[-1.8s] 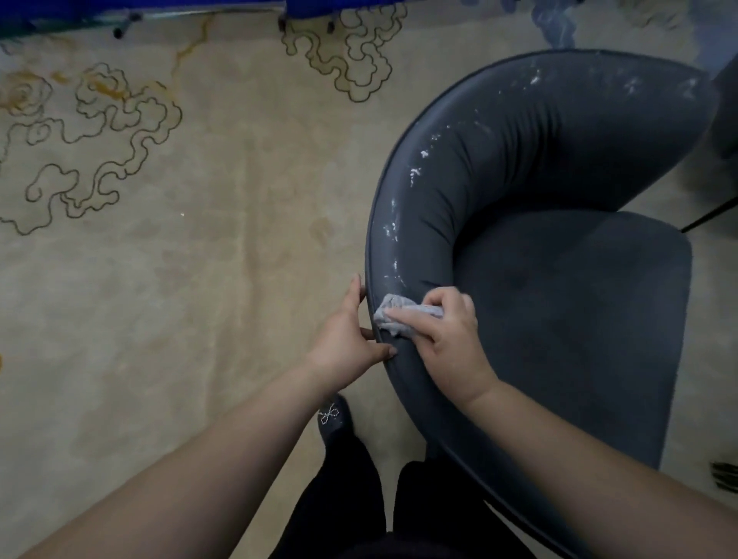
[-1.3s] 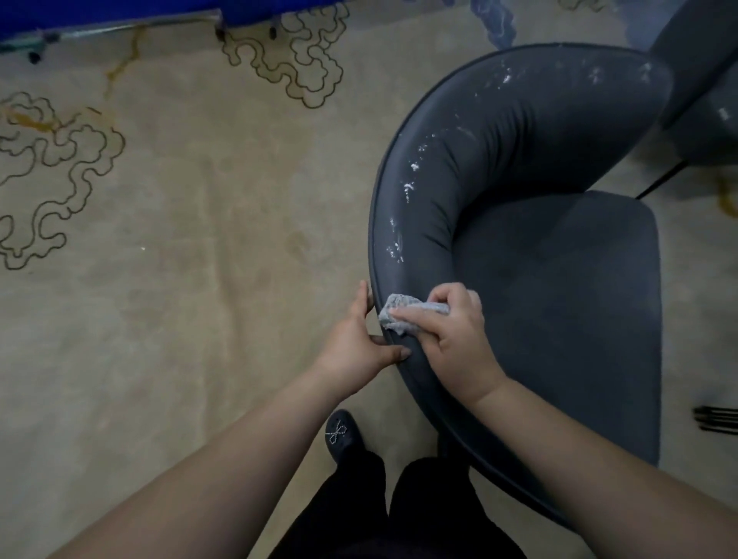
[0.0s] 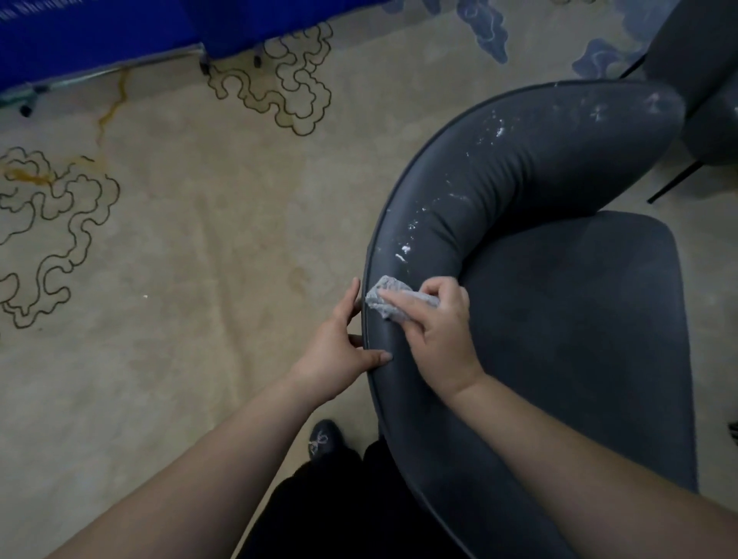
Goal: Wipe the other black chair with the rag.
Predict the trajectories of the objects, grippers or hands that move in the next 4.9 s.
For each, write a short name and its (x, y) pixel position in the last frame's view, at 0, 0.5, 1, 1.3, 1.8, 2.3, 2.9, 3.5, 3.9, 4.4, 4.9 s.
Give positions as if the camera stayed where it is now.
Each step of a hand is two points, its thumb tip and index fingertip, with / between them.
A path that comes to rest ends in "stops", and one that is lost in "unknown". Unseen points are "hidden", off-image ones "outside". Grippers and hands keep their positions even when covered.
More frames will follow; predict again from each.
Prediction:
gray rag: (395, 299) (392, 268) (397, 219) (398, 211) (401, 220) (438, 201) (447, 182) (435, 158) (460, 141) (458, 166) (478, 137)
left hand: (390, 358)/(358, 278) (388, 328)/(371, 253) (382, 278)/(377, 208) (386, 261)/(393, 213) (385, 261)/(390, 217) (398, 184)/(399, 168) stops
right hand: (400, 312)/(384, 293) (396, 276)/(381, 259) (394, 216)/(386, 208) (396, 208)/(387, 205) (398, 227)/(387, 217) (439, 216)/(436, 186) (447, 189)/(450, 163) (433, 164)/(429, 147) (460, 153)/(460, 127) (453, 174)/(456, 149) (471, 147)/(482, 125)

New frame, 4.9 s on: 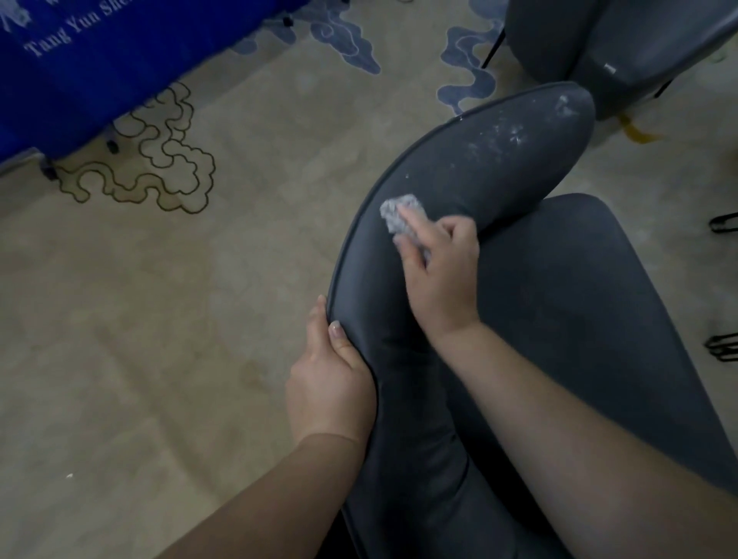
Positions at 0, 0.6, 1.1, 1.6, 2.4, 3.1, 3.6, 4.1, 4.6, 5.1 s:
gray rag: (405, 219) (400, 220) (393, 246) (387, 291) (423, 332) (458, 226) (506, 206) (542, 137) (510, 115) (509, 98)
left hand: (333, 323)/(322, 292) (333, 322)/(322, 293) (333, 323)/(323, 293) (330, 322)/(319, 294) (336, 317)/(321, 291) (367, 217)/(370, 181) (430, 126)/(425, 107) (430, 138)/(432, 126) stops
right hand: (401, 234)/(403, 202) (397, 234)/(398, 200) (390, 261)/(389, 227) (385, 304)/(381, 275) (421, 342)/(416, 305) (452, 230)/(472, 196) (499, 214)/(522, 183) (545, 135)/(566, 117) (509, 125)/(521, 98) (501, 105)/(513, 81)

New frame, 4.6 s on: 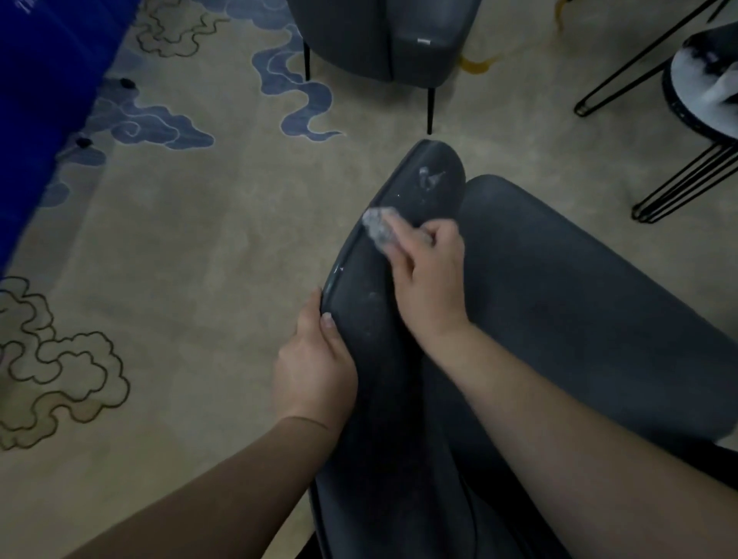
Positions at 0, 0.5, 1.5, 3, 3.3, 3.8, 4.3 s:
gray rag: (386, 231) (373, 213) (337, 285) (347, 249) (320, 243) (345, 228) (460, 200)
left hand: (324, 315)/(316, 285) (322, 315)/(318, 285) (319, 316)/(319, 299) (319, 316)/(324, 301) (319, 316)/(324, 302) (322, 315)/(317, 288) (382, 217)/(368, 190)
right hand: (392, 242)/(386, 209) (370, 224)/(366, 194) (343, 296)/(328, 273) (343, 263)/(334, 240) (319, 238)/(316, 229) (341, 235)/(338, 211) (458, 204)/(463, 179)

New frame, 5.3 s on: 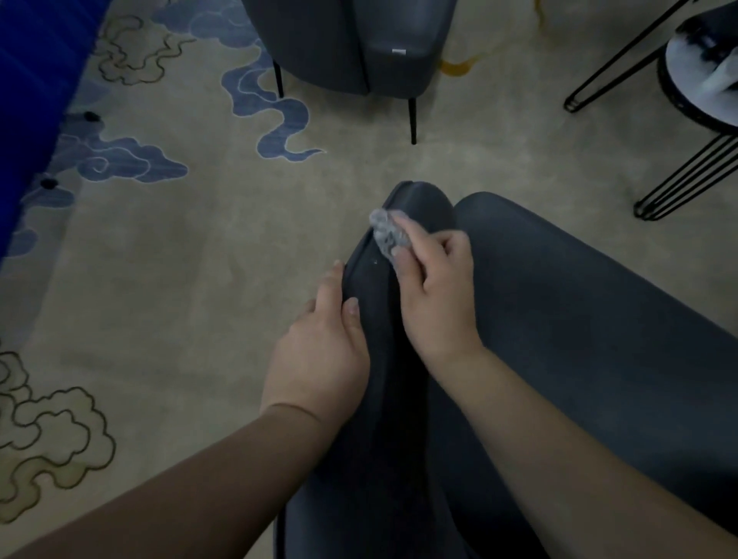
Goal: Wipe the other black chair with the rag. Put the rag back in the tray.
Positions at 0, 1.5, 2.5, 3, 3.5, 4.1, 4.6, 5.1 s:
gray rag: (392, 234) (412, 339) (216, 292) (279, 85) outside outside outside outside
left hand: (350, 297)/(340, 253) (348, 295)/(341, 260) (46, 292)/(92, 234) (122, 70)/(156, 43) outside outside outside outside
right hand: (403, 245)/(397, 208) (408, 352)/(409, 319) (200, 300)/(231, 238) (272, 82)/(296, 44) outside outside outside outside

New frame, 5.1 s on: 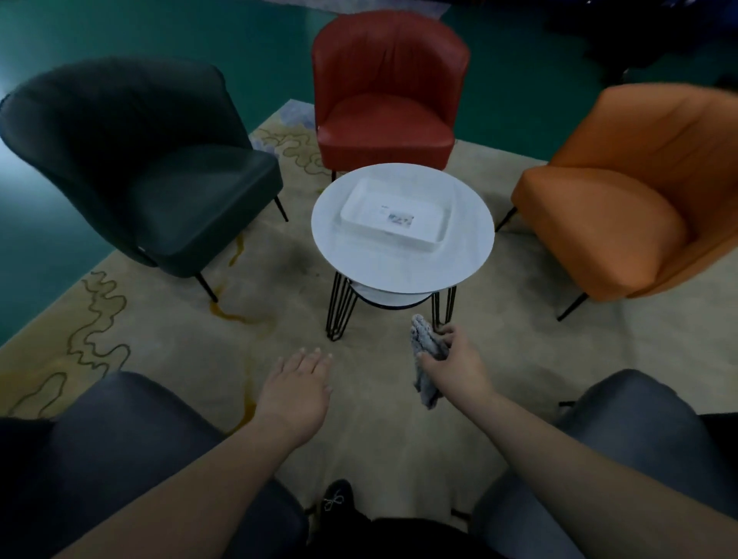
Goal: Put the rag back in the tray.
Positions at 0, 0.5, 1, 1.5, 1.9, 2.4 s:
gray rag: (427, 358) (420, 281) (418, 218) (417, 187) (419, 192) (416, 199)
left hand: (331, 378)/(329, 346) (332, 287)/(334, 268) (352, 226)/(351, 213) (359, 193)/(362, 182) (367, 207)/(372, 193) (371, 222)/(378, 206)
right hand: (419, 352)/(437, 332) (419, 275)/(436, 281) (420, 215)/(429, 215) (417, 186)/(426, 188) (420, 192)/(428, 191) (416, 200)/(421, 199)

